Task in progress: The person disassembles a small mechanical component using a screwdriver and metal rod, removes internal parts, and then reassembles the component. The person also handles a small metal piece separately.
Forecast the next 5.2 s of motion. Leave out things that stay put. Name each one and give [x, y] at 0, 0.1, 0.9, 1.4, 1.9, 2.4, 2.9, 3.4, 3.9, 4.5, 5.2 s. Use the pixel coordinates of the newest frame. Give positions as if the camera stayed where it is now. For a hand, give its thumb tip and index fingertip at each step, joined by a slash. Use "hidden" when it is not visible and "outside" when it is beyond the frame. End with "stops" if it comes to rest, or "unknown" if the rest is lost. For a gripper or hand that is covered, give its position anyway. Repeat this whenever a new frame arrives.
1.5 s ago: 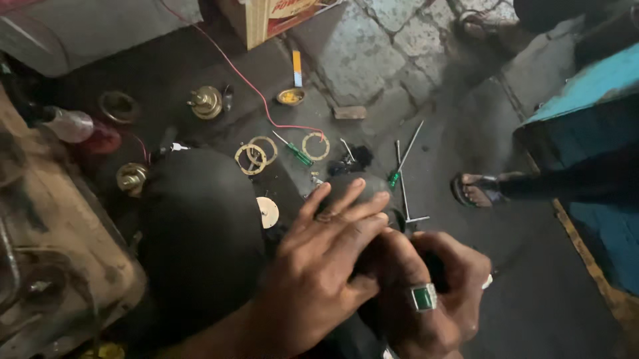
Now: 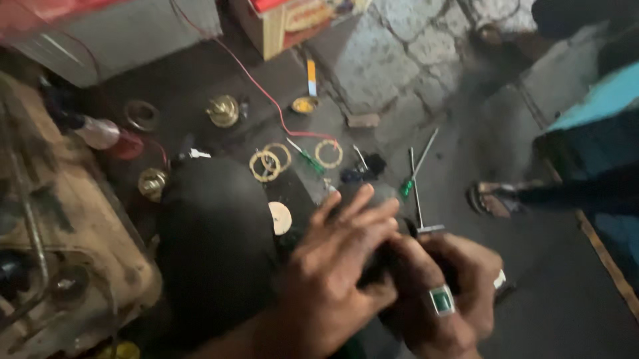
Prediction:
folded piece of dark sandpaper: hidden hidden hidden hidden hidden [422, 268] [403, 269] [408, 262] [409, 265] [385, 255] [397, 264]
left hand: [387, 273]/[389, 230] [386, 270]/[388, 226] [387, 265]/[388, 226] [385, 270]/[387, 226] [388, 271]/[388, 225] [381, 267]/[387, 225] [361, 275]/[389, 235] [380, 292]/[394, 239] [378, 286]/[392, 243] [381, 280]/[396, 237] [387, 271]/[393, 232]
right hand: [394, 285]/[410, 261] [391, 287]/[408, 261] [397, 275]/[405, 242] [391, 273]/[400, 239] [397, 264]/[404, 233] [428, 265]/[419, 248] [419, 280]/[406, 264] [411, 280]/[405, 260] [405, 275]/[400, 260] [397, 280]/[385, 262] [392, 276]/[388, 249]

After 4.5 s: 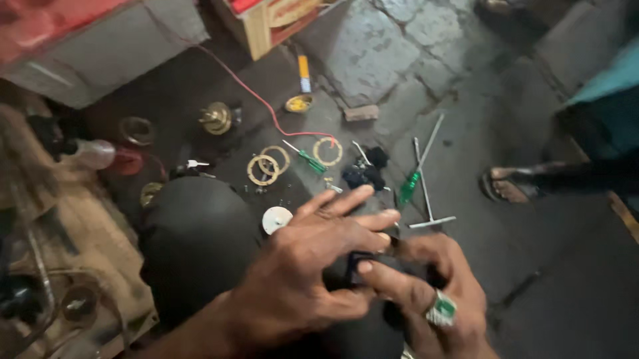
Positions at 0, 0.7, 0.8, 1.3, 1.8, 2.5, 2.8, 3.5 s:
folded piece of dark sandpaper: [377, 265] [395, 271] [381, 263] [406, 257] [422, 284] [422, 263] [411, 253] [413, 322]
left hand: [370, 294]/[382, 248] [376, 283]/[379, 243] [374, 284]/[379, 244] [367, 282]/[376, 242] [368, 277]/[376, 236] [368, 280]/[371, 238] [367, 281]/[369, 232] [384, 345]/[389, 289]
right hand: [392, 289]/[375, 274] [391, 284]/[384, 257] [389, 290]/[377, 270] [427, 276]/[420, 259] [457, 307]/[442, 268] [437, 264]/[425, 248] [418, 259]/[423, 242] [412, 309]/[428, 318]

